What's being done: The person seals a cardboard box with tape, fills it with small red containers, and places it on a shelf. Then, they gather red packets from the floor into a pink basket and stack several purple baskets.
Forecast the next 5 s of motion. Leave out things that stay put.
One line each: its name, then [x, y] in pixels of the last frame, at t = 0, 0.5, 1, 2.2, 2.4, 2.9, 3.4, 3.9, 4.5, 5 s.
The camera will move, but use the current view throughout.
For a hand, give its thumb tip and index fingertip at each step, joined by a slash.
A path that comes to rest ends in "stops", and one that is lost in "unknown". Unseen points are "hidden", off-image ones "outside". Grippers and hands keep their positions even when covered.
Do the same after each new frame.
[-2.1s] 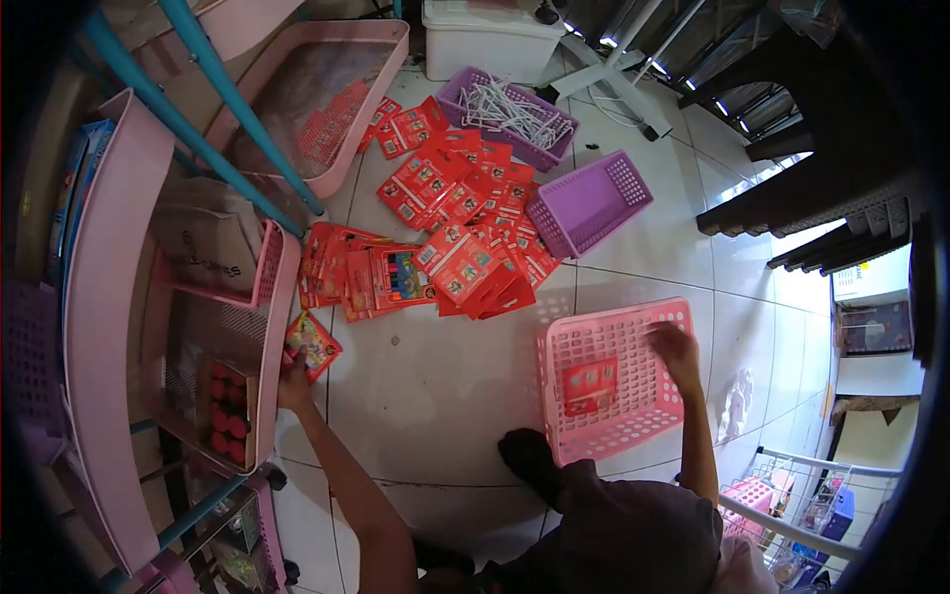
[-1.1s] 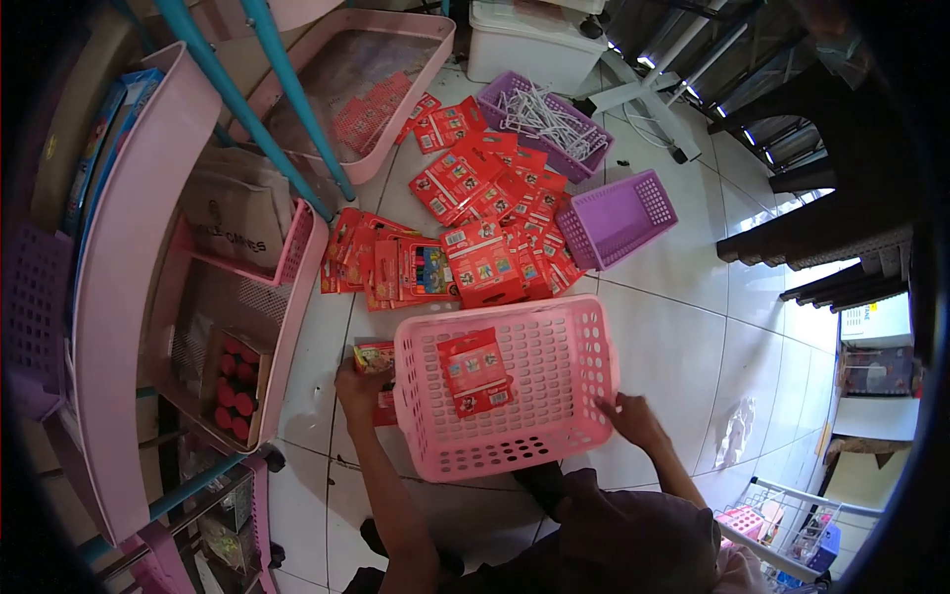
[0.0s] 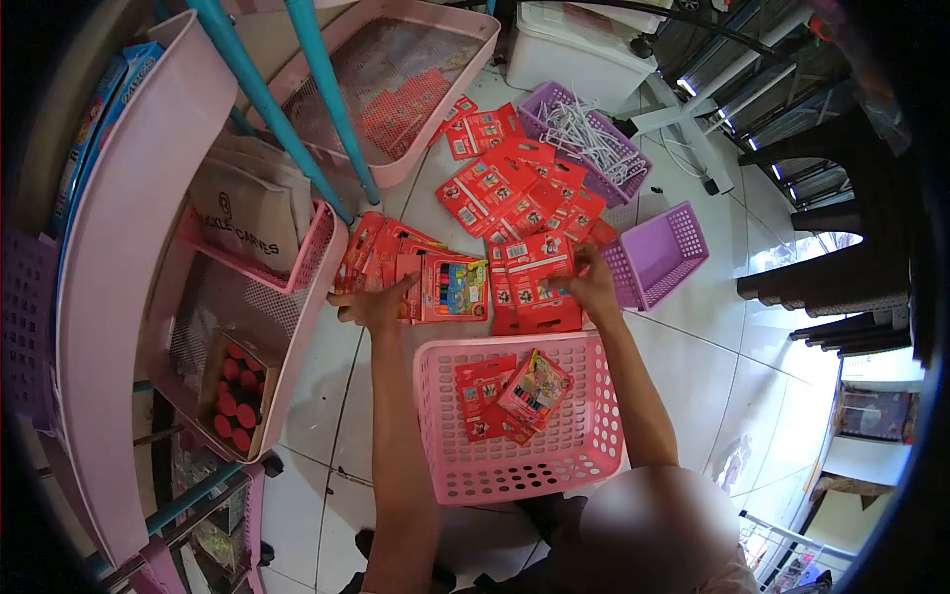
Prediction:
long empty purple basket: [655, 257] [655, 257] [655, 257] [655, 257] [655, 257] [655, 257] [655, 257] [673, 267] [680, 294] [680, 294]
bunch of red packets: [457, 284] [477, 273] [479, 239] [518, 428] stops
small bunch of red packets: [413, 110] [413, 110] [413, 110] [415, 109] [416, 110] [470, 155] [526, 406] [523, 415] stops
bunch of red packets: [520, 189] [520, 189] [520, 189] [520, 189] [520, 189] [520, 189] [520, 189] [520, 189] [529, 218] [522, 217]
left hand: [406, 275]/[336, 295] [445, 266]/[422, 255] [461, 246]/[422, 217] [440, 177]/[416, 152] [441, 166]/[419, 135] [476, 228]/[478, 212] [422, 282]/[422, 277] [484, 237]/[437, 178] [485, 139]/[463, 130] [505, 158]/[486, 151]
right hand: [543, 280]/[569, 252] [533, 279]/[551, 252] [567, 260]/[576, 215] [434, 124]/[475, 92] [429, 120]/[461, 95] [490, 161]/[515, 145] [583, 350]/[563, 318] [574, 222]/[632, 231] [600, 281]/[636, 266] [585, 220]/[592, 226]

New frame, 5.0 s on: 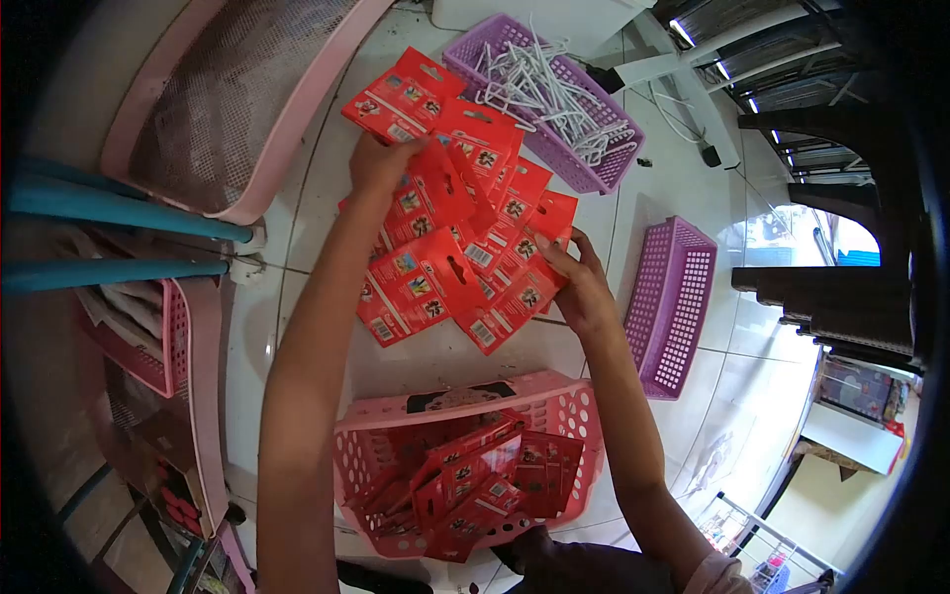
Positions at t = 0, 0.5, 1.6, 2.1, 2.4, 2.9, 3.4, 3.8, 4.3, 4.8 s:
large pink basket: [468, 465] [468, 465] [468, 465] [468, 465] [468, 465] [468, 465] [463, 468] [435, 473] hidden hidden
long empty purple basket: [669, 307] [669, 307] [669, 307] [664, 300] [664, 304] [705, 361] [657, 356] [678, 311] [827, 554] hidden
bunch of red packets: [457, 211] [451, 243] [494, 482] stops
red packet: [413, 288] hidden [381, 469] hidden hidden hidden hidden hidden hidden hidden
red packet: hidden [379, 352] [379, 352] [365, 348] [382, 336] [369, 532] [408, 518] [354, 534] hidden hidden
left hand: [425, 136]/[400, 125] [399, 173]/[386, 169] [367, 536]/[362, 511] [345, 354]/[312, 321] [369, 348]/[340, 315] [340, 532]/[324, 509] [397, 529]/[351, 468] [353, 551]/[300, 475] unknown
right hand: [544, 238]/[555, 230] [502, 227]/[509, 219] [631, 433]/[631, 412] [659, 373]/[684, 367] [663, 389]/[658, 377] [648, 427]/[634, 414] [630, 437]/[606, 424] [658, 422]/[631, 395] unknown

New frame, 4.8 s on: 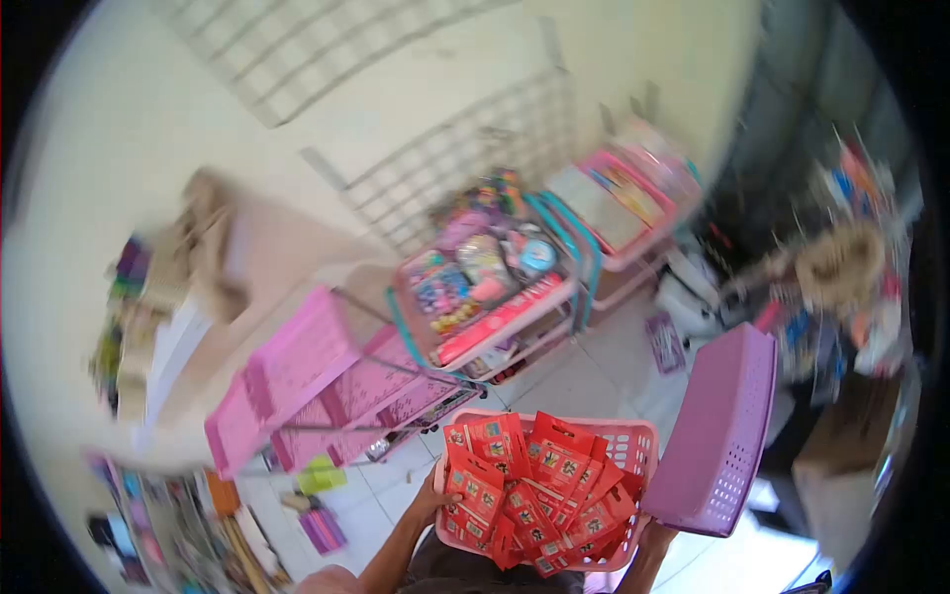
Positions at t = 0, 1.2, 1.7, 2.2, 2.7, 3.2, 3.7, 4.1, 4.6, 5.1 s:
large pink basket: [546, 490] [544, 500] [557, 510] [550, 500] [559, 500] stops
long empty purple basket: [712, 431] [707, 383] [697, 453] [688, 457] [745, 373] [670, 332] [676, 340] [691, 366] [694, 385] [749, 475]
pink tiered trolley: [319, 379] [319, 379] [319, 379] [319, 379] [319, 379] [319, 379] [700, 382] [703, 407] [713, 436] [771, 586]
red packet: [473, 487] [500, 569] [496, 569] [488, 555] [498, 561] stops
left hand: [464, 500]/[454, 454] [487, 572]/[434, 544] [483, 566]/[442, 539] [457, 554]/[432, 531] outside [696, 452]/[699, 434] [671, 420]/[666, 420] [674, 443]/[672, 441] [691, 462]/[686, 462] [744, 526]/[740, 483]
right hand: [673, 499]/[667, 482] [616, 411]/[604, 409] [654, 436]/[641, 434] [648, 434]/[631, 431] [730, 382]/[722, 378] [710, 293]/[710, 275] [726, 322]/[721, 314] [742, 349]/[736, 341] [742, 365]/[745, 351] [812, 427]/[811, 417]

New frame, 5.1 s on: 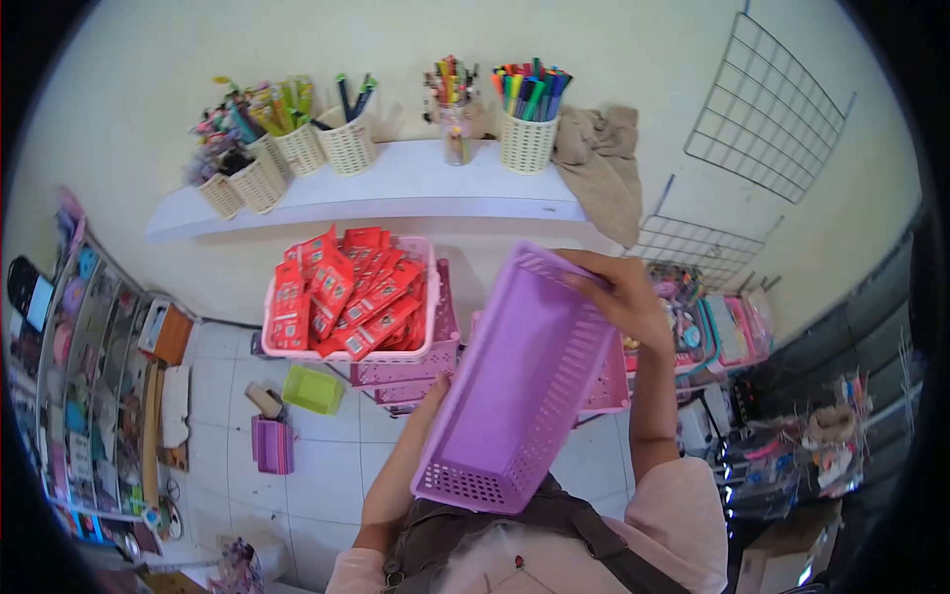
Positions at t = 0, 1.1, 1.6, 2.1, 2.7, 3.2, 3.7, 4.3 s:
long empty purple basket: [515, 379] [289, 453] [279, 516] [219, 551] [215, 531] [251, 491] [252, 499] [252, 510]
beige cloth: [600, 168] [755, 280] [206, 478] [246, 466] [200, 495] [226, 400] [288, 465] [353, 517]
left hand: [445, 376]/[484, 351] [286, 499]/[294, 442] [226, 526]/[227, 470] [211, 567]/[202, 517] [219, 582]/[199, 528] [271, 558]/[202, 515] [275, 549]/[204, 514] [280, 549]/[219, 511]
right hand: [576, 283]/[565, 256] [787, 284]/[727, 244] [215, 522]/[194, 510] [219, 414]/[196, 386] [220, 559]/[177, 546] [253, 532]/[224, 514] [289, 536]/[269, 522] [301, 509]/[281, 499]

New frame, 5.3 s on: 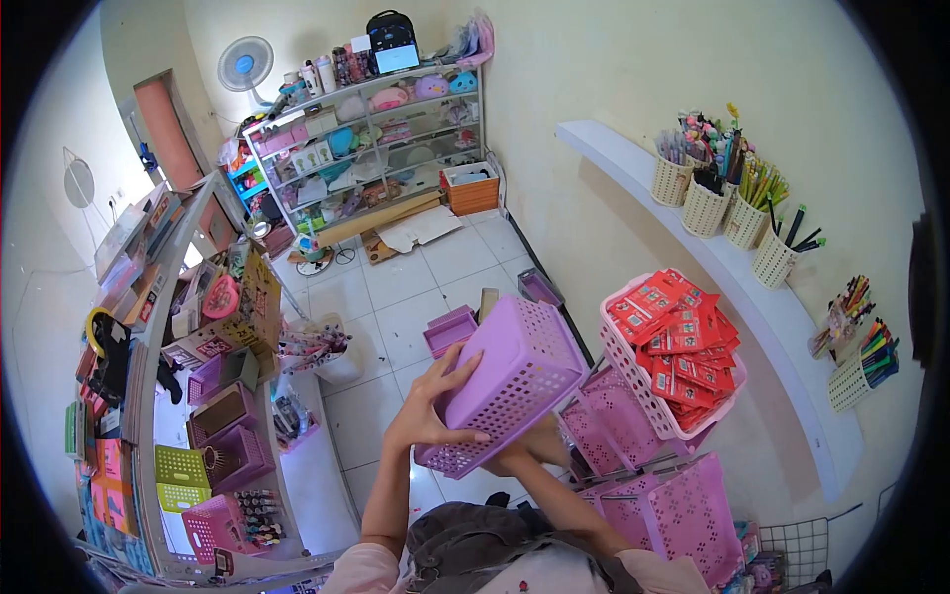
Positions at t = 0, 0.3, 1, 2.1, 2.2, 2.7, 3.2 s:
long empty purple basket: [502, 386] [529, 411] [653, 424] [709, 522] [707, 528] [705, 514] [703, 504]
beige cloth: [543, 441] [639, 472] hidden [859, 431] stops
red packet: hidden hidden hidden [683, 314] [683, 314] [681, 304] [663, 313]
left hand: [485, 445]/[484, 361] [515, 455]/[531, 384] [642, 447]/[642, 406] [689, 551]/[699, 526] [678, 508]/[684, 490] [675, 313]/[657, 290] [664, 303]/[653, 290]

